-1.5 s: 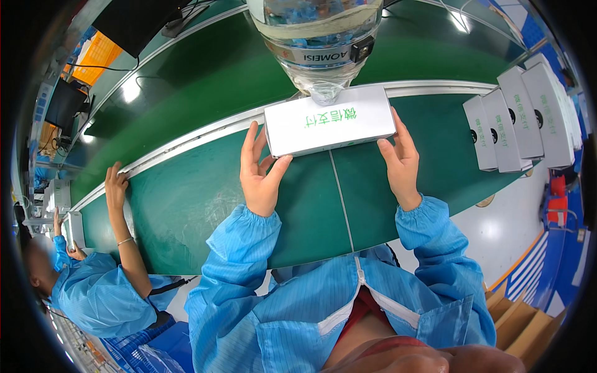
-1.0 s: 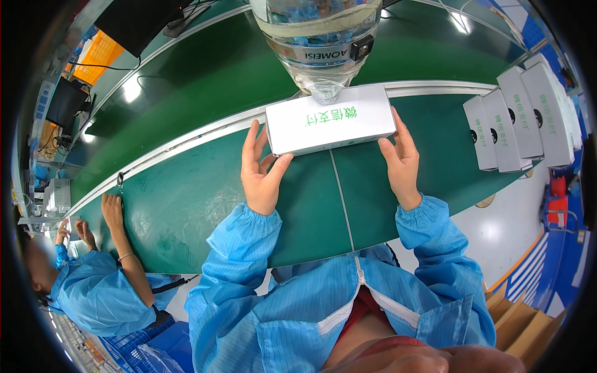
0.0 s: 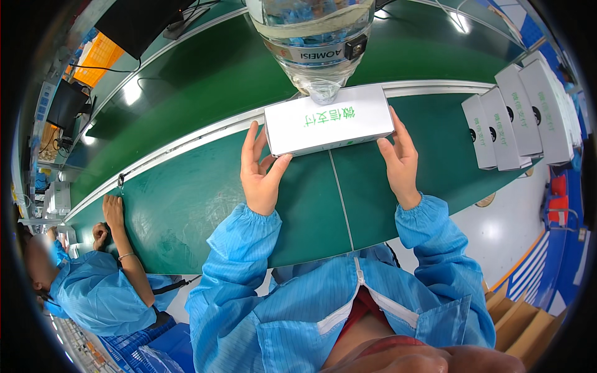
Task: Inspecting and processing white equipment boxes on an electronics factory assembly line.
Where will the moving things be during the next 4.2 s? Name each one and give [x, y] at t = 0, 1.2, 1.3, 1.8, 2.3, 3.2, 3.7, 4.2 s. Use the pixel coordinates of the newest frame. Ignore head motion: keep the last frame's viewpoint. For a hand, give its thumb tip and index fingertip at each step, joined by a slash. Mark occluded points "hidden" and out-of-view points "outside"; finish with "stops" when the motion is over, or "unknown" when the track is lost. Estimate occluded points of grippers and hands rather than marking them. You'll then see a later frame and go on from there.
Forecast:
white box with green lettering: [328, 120] [156, 199] [102, 220] stops
white box with green lettering: [547, 111] [547, 111] [544, 107] [544, 118] [404, 145] [330, 124] stops
right hand: [381, 139]/[390, 109] [559, 122]/[571, 103] [551, 111]/[557, 88] [543, 125]/[555, 94] [425, 157]/[421, 132] [368, 139]/[382, 107] [376, 142]/[387, 112] [375, 141]/[387, 110]

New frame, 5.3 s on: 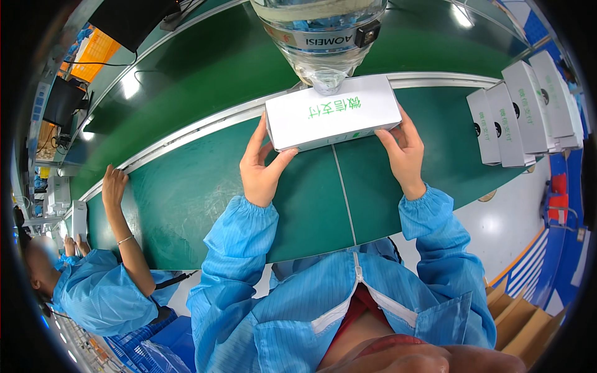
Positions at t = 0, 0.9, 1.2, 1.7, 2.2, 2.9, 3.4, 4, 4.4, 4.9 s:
white box with green lettering: [333, 113] [333, 113] [334, 113] [333, 112] [333, 112] [323, 122] [146, 199] [100, 223] stops
white box with green lettering: [526, 107] [526, 107] [526, 107] [526, 107] [526, 107] [526, 107] [526, 107] [526, 106] [527, 110] [376, 128]

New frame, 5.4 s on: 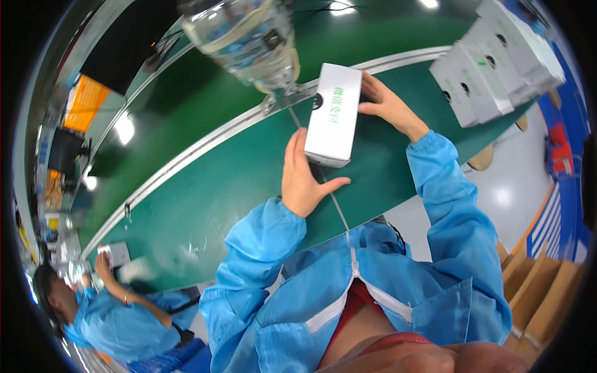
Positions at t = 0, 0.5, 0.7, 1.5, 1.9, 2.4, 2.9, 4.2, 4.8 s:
white box with green lettering: [333, 114] [294, 115] [294, 112] [297, 112] [296, 114] [301, 113] [295, 112] stops
left hand: [344, 180]/[301, 129] [289, 163]/[250, 129] [280, 153]/[244, 120] stops
right hand: [360, 111]/[361, 70] [336, 111]/[338, 87] [341, 115]/[344, 91] [350, 118]/[354, 91] [353, 118]/[356, 93] [354, 117]/[358, 92] [354, 117]/[357, 92] [351, 119]/[357, 92] [349, 120]/[356, 91]

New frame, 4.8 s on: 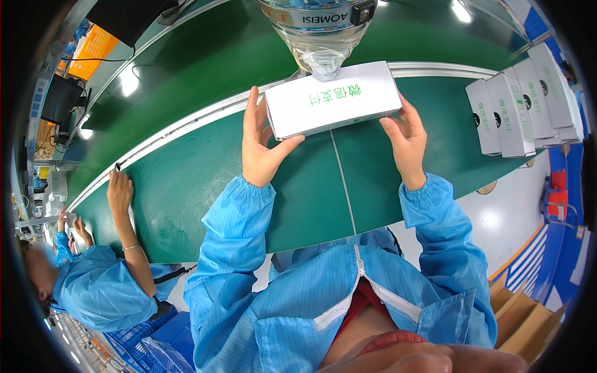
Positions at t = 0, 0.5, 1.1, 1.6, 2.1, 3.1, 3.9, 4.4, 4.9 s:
white box with green lettering: [333, 100] [333, 101] [333, 101] [304, 124] [97, 211] stops
white box with green lettering: [509, 115] [509, 115] [509, 115] [509, 115] [506, 115] [400, 143] [334, 102] stops

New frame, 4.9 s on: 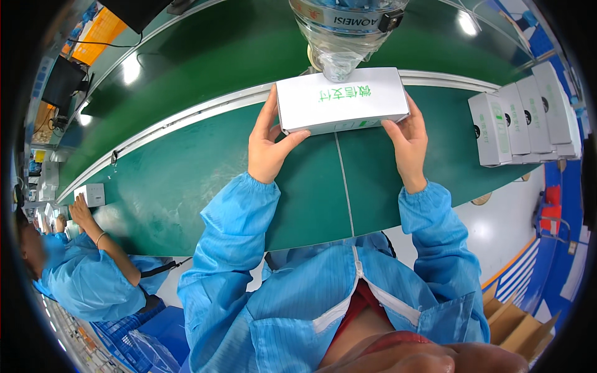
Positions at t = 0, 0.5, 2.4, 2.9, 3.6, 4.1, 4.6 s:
white box with green lettering: [341, 101] [343, 101] [344, 101] [342, 100] [345, 100] [339, 112] [162, 175]
left hand: [305, 135]/[277, 87] [305, 134]/[268, 85] [304, 133]/[264, 85] unknown
right hand: [384, 122]/[402, 93] [385, 123]/[402, 95] [383, 121]/[400, 94] [383, 121]/[399, 94] [383, 121]/[399, 94] [385, 122]/[390, 97] [493, 150]/[505, 137]

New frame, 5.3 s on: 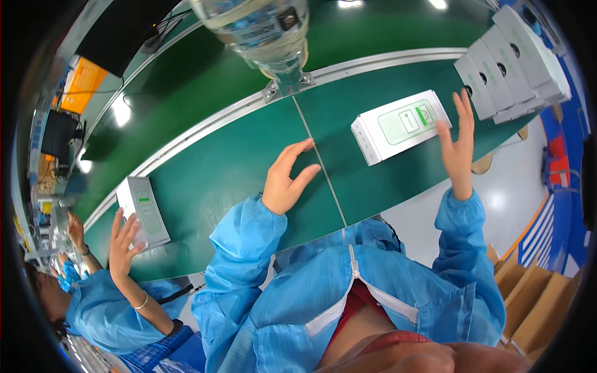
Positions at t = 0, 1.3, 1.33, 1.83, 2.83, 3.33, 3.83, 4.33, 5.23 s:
white box with green lettering: [401, 127] [306, 104] [306, 105] [304, 101] stops
left hand: [316, 167]/[313, 140] [280, 142]/[251, 114] [280, 143]/[251, 114] [279, 142]/[246, 114] [277, 139]/[232, 112] stops
right hand: [440, 125]/[453, 101] [348, 117]/[358, 83] [349, 117]/[359, 83] [350, 115]/[358, 81] [352, 111]/[359, 80] stops

